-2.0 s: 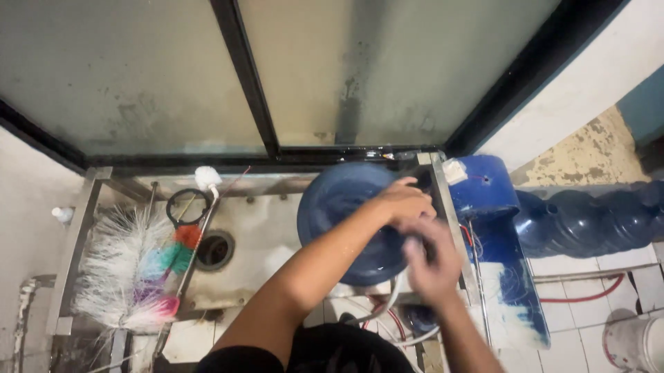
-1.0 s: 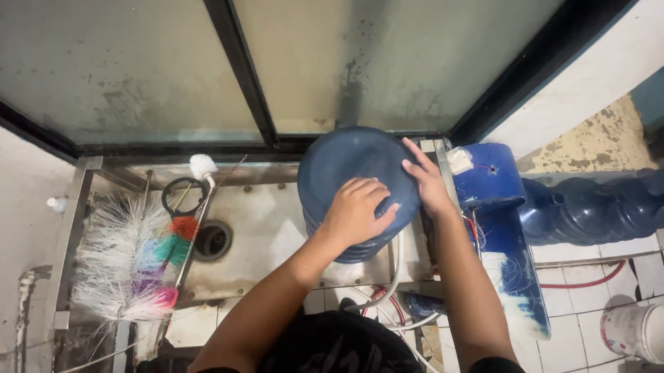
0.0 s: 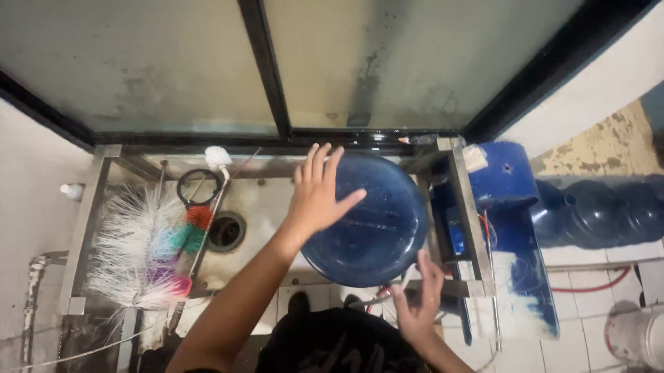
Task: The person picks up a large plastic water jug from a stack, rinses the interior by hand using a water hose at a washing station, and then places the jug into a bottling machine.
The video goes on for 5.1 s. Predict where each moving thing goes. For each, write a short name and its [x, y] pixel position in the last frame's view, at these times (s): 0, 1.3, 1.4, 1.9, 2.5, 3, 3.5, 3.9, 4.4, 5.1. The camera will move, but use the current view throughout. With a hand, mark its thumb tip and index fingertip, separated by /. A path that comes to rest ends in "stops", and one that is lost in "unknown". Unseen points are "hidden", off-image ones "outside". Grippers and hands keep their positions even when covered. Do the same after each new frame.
large blue plastic water jug: [364, 220] [389, 216] [383, 215] [377, 223] [380, 210] [382, 214] [388, 213] [406, 228] [400, 242] [346, 273]
left hand: [363, 194]/[340, 153] [396, 200]/[376, 145] [410, 183]/[390, 137] [461, 261]/[438, 244] [427, 315]/[394, 304] [397, 281]/[391, 274] [340, 230]/[329, 199] [351, 253]/[333, 207] [340, 273]/[323, 225] [276, 259]/[297, 222]
right hand: [396, 283]/[422, 252] [394, 275]/[395, 249] [374, 293]/[375, 260] [503, 208]/[504, 209] [528, 194]/[497, 196] [507, 185]/[508, 188] [457, 227]/[435, 211] [493, 254]/[465, 225] [489, 269]/[457, 244] [406, 343]/[420, 298]

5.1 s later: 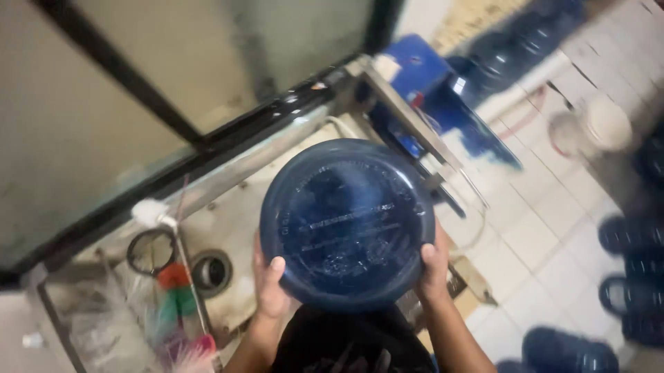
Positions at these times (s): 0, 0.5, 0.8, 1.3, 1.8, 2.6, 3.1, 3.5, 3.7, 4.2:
large blue plastic water jug: [348, 225] [412, 291] [519, 359] outside outside outside outside outside outside outside
left hand: [280, 256]/[274, 212] [372, 249]/[359, 210] [462, 360]/[460, 269] outside/[593, 351] outside/[625, 354] [660, 303]/[663, 283] outside outside outside outside
right hand: [431, 245]/[417, 204] [464, 325]/[458, 278] outside/[541, 340] outside outside outside outside outside outside outside

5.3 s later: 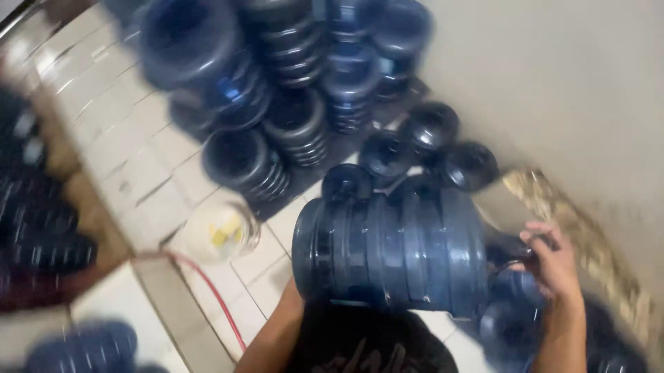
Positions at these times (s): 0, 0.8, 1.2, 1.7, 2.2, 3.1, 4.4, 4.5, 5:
large blue plastic water jug: [399, 252] [381, 250] [370, 244] [375, 235] [380, 234] stops
left hand: [332, 239]/[350, 239] [303, 235]/[303, 238] [262, 242]/[261, 242] [287, 241]/[287, 239] [422, 264]/[424, 259] outside outside outside outside
right hand: [528, 234]/[530, 227] [384, 230]/[395, 228] [368, 233]/[375, 225] [383, 230]/[392, 233] outside outside outside outside outside

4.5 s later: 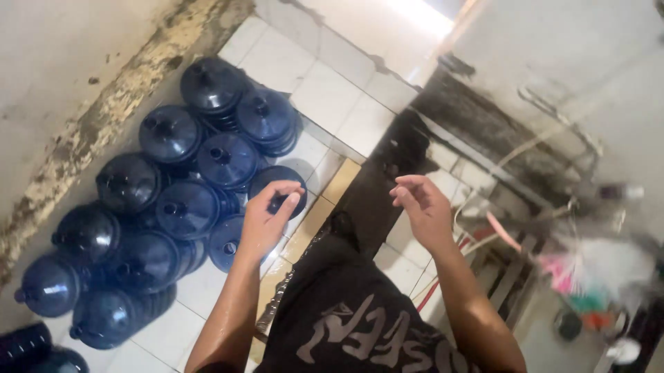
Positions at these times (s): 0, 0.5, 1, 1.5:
left hand: [295, 198]/[296, 188] [244, 144]/[241, 139] [201, 81]/[199, 82] [227, 86]/[226, 87]
right hand: [398, 193]/[396, 183] [338, 88]/[333, 86] [256, 69]/[254, 70] [260, 117]/[254, 106]

